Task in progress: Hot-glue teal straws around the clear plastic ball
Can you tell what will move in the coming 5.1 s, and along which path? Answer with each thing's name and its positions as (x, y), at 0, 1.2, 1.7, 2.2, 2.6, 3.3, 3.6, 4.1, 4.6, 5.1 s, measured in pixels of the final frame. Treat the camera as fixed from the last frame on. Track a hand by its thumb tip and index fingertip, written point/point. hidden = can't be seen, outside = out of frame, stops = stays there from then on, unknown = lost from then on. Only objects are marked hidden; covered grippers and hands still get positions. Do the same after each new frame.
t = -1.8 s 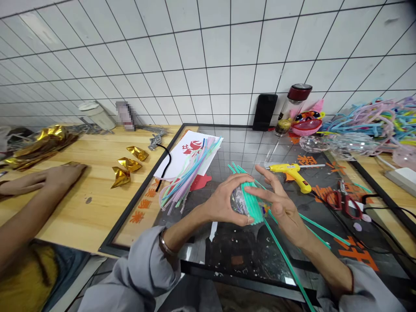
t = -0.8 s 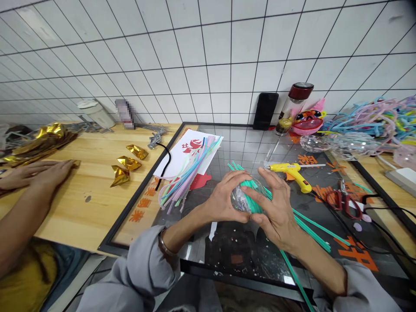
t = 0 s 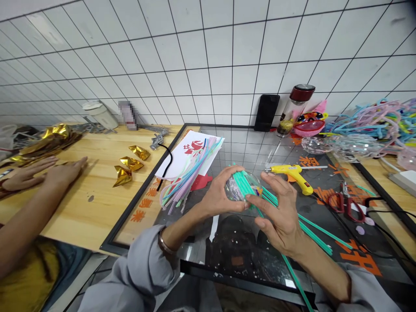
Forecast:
clear plastic ball with teal strips: (242, 191) (245, 193) (246, 196) (246, 195) (247, 198) (241, 190) (243, 191) (247, 192) stops
left hand: (248, 207)/(245, 172) (250, 209)/(247, 174) (253, 215)/(250, 177) (252, 213)/(248, 176) (251, 214)/(249, 177) (238, 189)/(242, 167) (238, 187)/(242, 170) (241, 203)/(246, 171) (247, 199)/(244, 173) (245, 206)/(246, 173)
right hand: (259, 219)/(247, 199) (261, 217)/(251, 196) (260, 217)/(251, 196) (264, 221)/(251, 197) (265, 226)/(247, 201) (262, 229)/(246, 202) (259, 221)/(270, 180) (249, 209)/(265, 173) (250, 208)/(265, 172) (247, 209)/(264, 172)

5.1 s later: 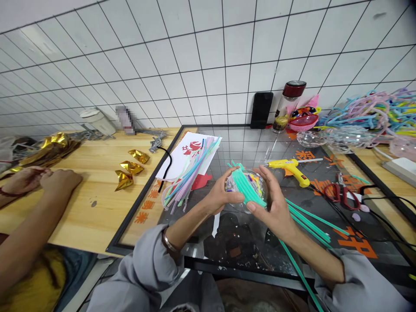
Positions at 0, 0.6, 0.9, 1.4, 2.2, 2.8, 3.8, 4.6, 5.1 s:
clear plastic ball with teal strips: (246, 188) (245, 189) (242, 185) (235, 179) (237, 180) (242, 186) (245, 188) (247, 189) (248, 189)
left hand: (243, 199)/(244, 169) (244, 195)/(242, 169) (233, 181)/(244, 170) (227, 169)/(240, 162) (224, 168)/(237, 168) (233, 172)/(242, 173) (236, 175)/(246, 177) (242, 182)/(247, 176) (238, 182)/(249, 176)
right hand: (246, 203)/(260, 167) (248, 204)/(259, 168) (249, 200)/(261, 168) (251, 208)/(246, 185) (250, 213)/(244, 192) (245, 213)/(238, 194) (252, 197)/(257, 169) (249, 196)/(258, 169) (251, 194)/(259, 169)

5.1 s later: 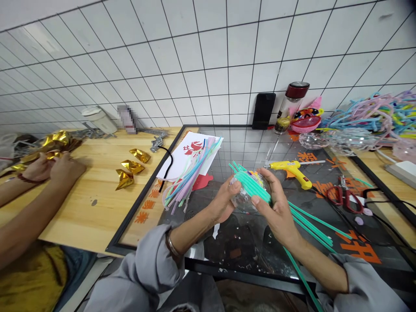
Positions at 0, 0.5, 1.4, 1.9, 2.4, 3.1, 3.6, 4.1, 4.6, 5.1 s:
clear plastic ball with teal strips: (250, 191) (250, 191) (249, 191) (245, 196) (244, 195) stops
yellow hot glue gun: (292, 169) (292, 169) (292, 169) (292, 169) (292, 169) (290, 167) (297, 159) (288, 167) stops
left hand: (241, 184)/(251, 178) (249, 195)/(249, 176) (250, 209)/(246, 171) (249, 218)/(249, 176) (247, 215)/(251, 180) (245, 209)/(247, 177) stops
right hand: (253, 196)/(261, 170) (255, 199)/(263, 172) (251, 207)/(263, 172) (241, 213)/(256, 177) (237, 215)/(252, 177) (281, 171)/(297, 170) (291, 166)/(297, 162) (281, 176)/(289, 171) stops

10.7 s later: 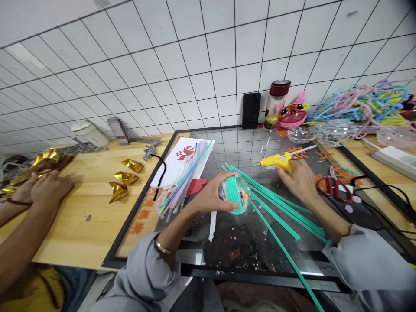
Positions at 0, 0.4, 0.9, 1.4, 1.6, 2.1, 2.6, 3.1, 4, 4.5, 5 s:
right hand: (277, 166)/(285, 170) (275, 163)/(285, 162) (259, 175)/(247, 167) (249, 179)/(235, 177) (248, 181)/(233, 177) (248, 183)/(235, 180) (247, 182)/(234, 181) (248, 183)/(235, 181) (249, 185)/(236, 182) stops

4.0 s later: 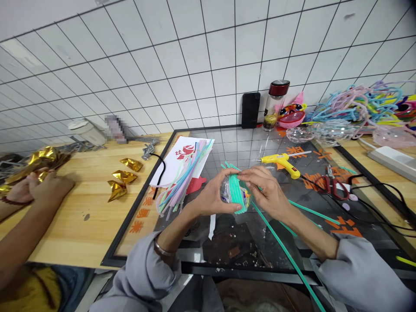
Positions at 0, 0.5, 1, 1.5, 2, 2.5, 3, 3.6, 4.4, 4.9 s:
clear plastic ball with teal strips: (236, 194) (236, 195) (236, 194) (236, 195) (235, 194) (236, 193) (235, 190) (238, 191) (230, 181) (229, 180)
yellow hot glue gun: (282, 162) (282, 162) (282, 162) (282, 162) (282, 162) (282, 162) (282, 162) (282, 162) (280, 159) (273, 150)
left hand: (242, 209)/(239, 173) (240, 209)/(238, 177) (241, 209)/(238, 175) (242, 209)/(241, 178) (241, 207)/(241, 179) (242, 217)/(239, 176) (240, 206)/(234, 174) (244, 209)/(239, 177) (237, 193)/(225, 166) (236, 190)/(225, 165)
right hand: (249, 183)/(236, 180) (252, 184)/(237, 180) (251, 183)/(237, 181) (248, 184)/(239, 179) (249, 192)/(258, 193) (243, 205)/(257, 203) (251, 192)/(253, 196) (247, 190)/(242, 191) (275, 163)/(284, 166) (264, 159)/(277, 160)

